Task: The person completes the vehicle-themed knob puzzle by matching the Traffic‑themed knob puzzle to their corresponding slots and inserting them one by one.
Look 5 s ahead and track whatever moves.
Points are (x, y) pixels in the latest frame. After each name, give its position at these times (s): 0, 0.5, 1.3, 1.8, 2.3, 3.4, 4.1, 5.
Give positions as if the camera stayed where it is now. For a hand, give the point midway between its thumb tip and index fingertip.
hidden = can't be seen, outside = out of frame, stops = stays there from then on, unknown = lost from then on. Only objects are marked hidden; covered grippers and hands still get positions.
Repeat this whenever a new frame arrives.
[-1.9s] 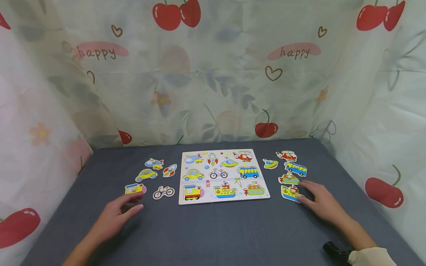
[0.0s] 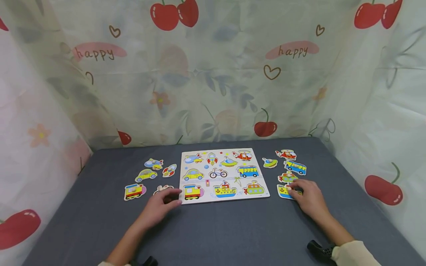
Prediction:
yellow and blue ship puzzle piece: (289, 193) (284, 192) (272, 189) (262, 188) (250, 189) (230, 190) (225, 191) (225, 191)
right hand: (286, 186) (283, 185) (271, 183) (259, 182) (247, 183) (229, 185) (225, 185) (224, 186)

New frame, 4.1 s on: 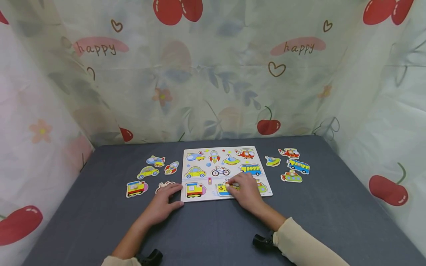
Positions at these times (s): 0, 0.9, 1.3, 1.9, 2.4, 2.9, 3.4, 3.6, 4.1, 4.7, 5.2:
right hand: (227, 184) (226, 184) (226, 184) (226, 186) (228, 186) (233, 185) (246, 180) (253, 175) (260, 165) (264, 160) (268, 158)

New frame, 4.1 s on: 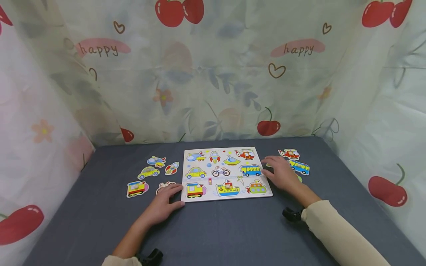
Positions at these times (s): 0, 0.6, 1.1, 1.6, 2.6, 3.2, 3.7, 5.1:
yellow flying saucer puzzle piece: (273, 162) (273, 162) (272, 162) (273, 162) (264, 157) (253, 161) (246, 161) (231, 161)
right hand: (260, 165) (264, 160) (268, 159) (269, 158) (263, 154) (253, 155) (247, 156) (234, 157)

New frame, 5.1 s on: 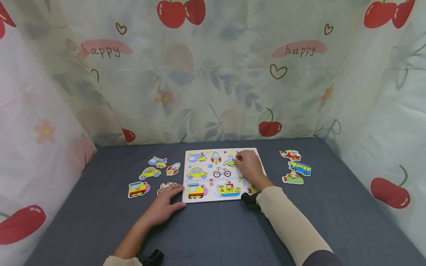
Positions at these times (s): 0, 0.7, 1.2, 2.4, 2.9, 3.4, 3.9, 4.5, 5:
right hand: (235, 158) (233, 159) (233, 158) (250, 158) (263, 165) (274, 172) (282, 174) (287, 177) (292, 177)

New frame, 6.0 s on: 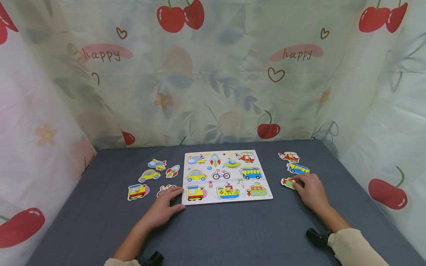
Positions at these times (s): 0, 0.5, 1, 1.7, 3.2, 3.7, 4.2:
green submarine puzzle piece: (291, 183) (283, 187) (277, 188) (267, 191) (258, 191) stops
right hand: (290, 179) (281, 182) (274, 183) (264, 185) (254, 186) unknown

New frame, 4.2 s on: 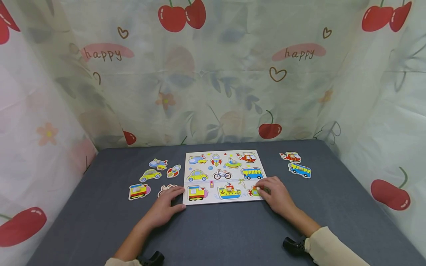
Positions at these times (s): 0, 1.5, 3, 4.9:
right hand: (254, 186) (266, 170) (292, 164) (290, 168)

